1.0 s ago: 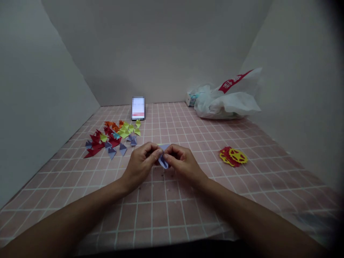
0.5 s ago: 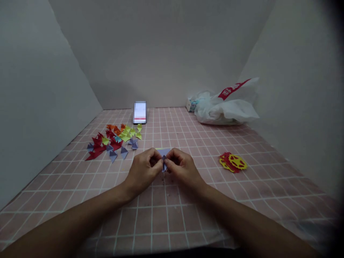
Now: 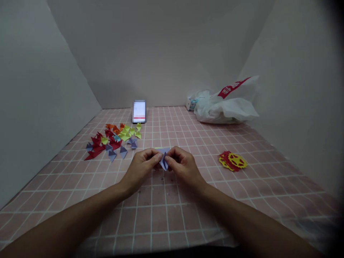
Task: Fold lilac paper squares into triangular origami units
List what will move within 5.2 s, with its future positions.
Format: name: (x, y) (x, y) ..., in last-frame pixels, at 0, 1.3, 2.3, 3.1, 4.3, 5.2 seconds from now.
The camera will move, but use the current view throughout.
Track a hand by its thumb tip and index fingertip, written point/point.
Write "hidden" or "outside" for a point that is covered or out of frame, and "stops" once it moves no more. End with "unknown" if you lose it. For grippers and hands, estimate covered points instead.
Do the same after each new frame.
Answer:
left hand: (164, 153)/(164, 162) (165, 155)/(164, 163) (162, 161)/(162, 158) (163, 160)/(165, 158) (158, 161)/(162, 162) (166, 157)/(164, 161)

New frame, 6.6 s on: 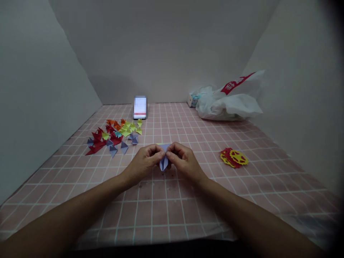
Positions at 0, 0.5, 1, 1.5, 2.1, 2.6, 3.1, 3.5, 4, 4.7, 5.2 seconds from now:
folded lilac paper piece: (164, 161) (164, 160) (163, 161) (163, 162) (164, 157) (167, 154) (169, 154) (166, 153) (161, 149) (161, 150) (162, 154)
left hand: (167, 152)/(164, 159) (167, 152)/(165, 157) (165, 152)/(163, 156) (166, 150)/(162, 156) (166, 150)/(163, 156) (167, 150)/(163, 151) (171, 156)/(164, 152) (169, 157)/(163, 151) (159, 147)/(154, 142) (159, 147)/(157, 143) (160, 147)/(158, 142)
right hand: (165, 153)/(168, 157) (166, 151)/(167, 158) (164, 154)/(167, 159) (162, 155)/(165, 159) (165, 151)/(168, 157) (170, 148)/(172, 153) (176, 147)/(176, 152) (174, 149)/(174, 153) (166, 153)/(166, 158) (169, 146)/(170, 151) (163, 152)/(166, 154)

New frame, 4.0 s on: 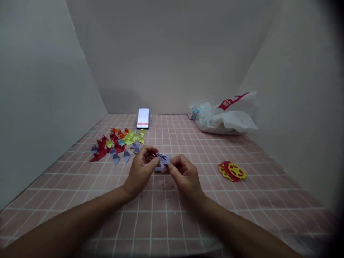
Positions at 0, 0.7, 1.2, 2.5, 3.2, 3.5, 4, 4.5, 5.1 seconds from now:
folded lilac paper piece: (163, 159) (163, 160) (164, 165) (164, 168) (163, 163) (162, 163) (163, 163) stops
left hand: (161, 158)/(157, 153) (162, 157)/(160, 153) (162, 158)/(161, 153) (166, 161)/(165, 164) (159, 155)/(158, 159) (158, 155)/(157, 158) (162, 156)/(160, 155) (161, 158)/(161, 162) (162, 160)/(161, 164)
right hand: (168, 163)/(168, 168) (171, 157)/(172, 162) (165, 162)/(168, 164) (165, 166)/(170, 168) (165, 163)/(167, 169) (162, 166)/(166, 172) (164, 167)/(169, 172) stops

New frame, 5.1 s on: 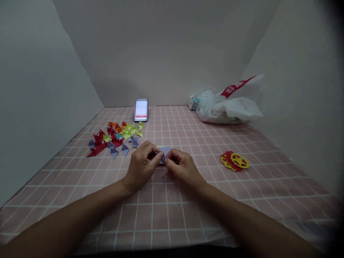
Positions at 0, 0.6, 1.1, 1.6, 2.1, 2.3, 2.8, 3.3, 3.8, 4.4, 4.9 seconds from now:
folded lilac paper piece: (163, 158) (164, 160) (161, 157) (163, 155) (165, 151) (165, 151) (166, 153) (166, 157) stops
left hand: (161, 152)/(160, 157) (162, 154)/(162, 160) (163, 152)/(160, 151) (161, 146)/(162, 147) (164, 156)/(163, 153) (163, 155)/(163, 155) (162, 151)/(163, 148) (168, 156)/(164, 161) (166, 154)/(164, 160) stops
right hand: (163, 159)/(169, 164) (164, 159)/(170, 164) (163, 157)/(166, 161) (164, 156)/(169, 160) (165, 156)/(168, 158) (165, 156)/(168, 159) (167, 152)/(171, 158) (167, 152)/(170, 157) (168, 151)/(171, 157) (169, 152)/(171, 155) (168, 157)/(170, 153)

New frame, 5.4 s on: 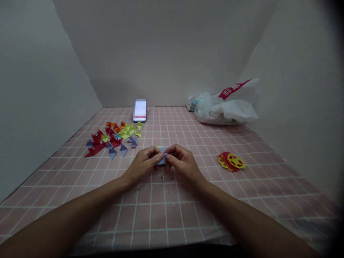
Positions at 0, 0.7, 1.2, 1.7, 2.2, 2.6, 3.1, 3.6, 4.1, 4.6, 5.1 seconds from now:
left hand: (166, 154)/(162, 160) (166, 156)/(165, 154) (166, 157)/(166, 154) (164, 154)/(164, 153) (163, 153)/(164, 154) (162, 153)/(163, 148) (165, 154)/(160, 148) (166, 157)/(163, 147) (163, 151)/(162, 148) (161, 152)/(163, 152) (159, 147)/(159, 154)

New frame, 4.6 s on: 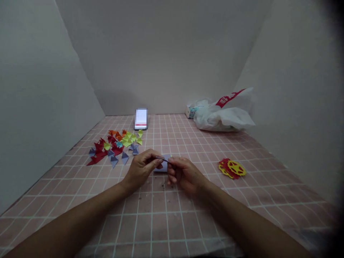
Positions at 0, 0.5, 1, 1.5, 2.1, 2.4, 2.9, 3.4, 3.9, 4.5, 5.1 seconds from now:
folded lilac paper piece: (164, 160) (163, 160) (163, 160) (164, 160) (161, 160) (162, 162) (162, 162) (164, 161) (163, 163) (163, 167) (162, 169)
left hand: (162, 160)/(164, 160) (160, 155)/(160, 162) (160, 156)/(160, 163) (164, 161)/(162, 163) (163, 162)/(160, 164) (164, 162)/(163, 164) (161, 158)/(161, 164) (166, 161)/(162, 163) (167, 163)/(161, 166) (166, 162)/(162, 170) (167, 163)/(162, 171)
right hand: (168, 158)/(170, 166) (166, 158)/(169, 164) (166, 158)/(170, 165) (167, 158)/(171, 165) (162, 164)/(164, 163) (164, 162)/(167, 166) (165, 163)/(167, 167) (172, 155)/(167, 151) (166, 159)/(167, 164) (165, 159)/(168, 165) (166, 163)/(169, 168)

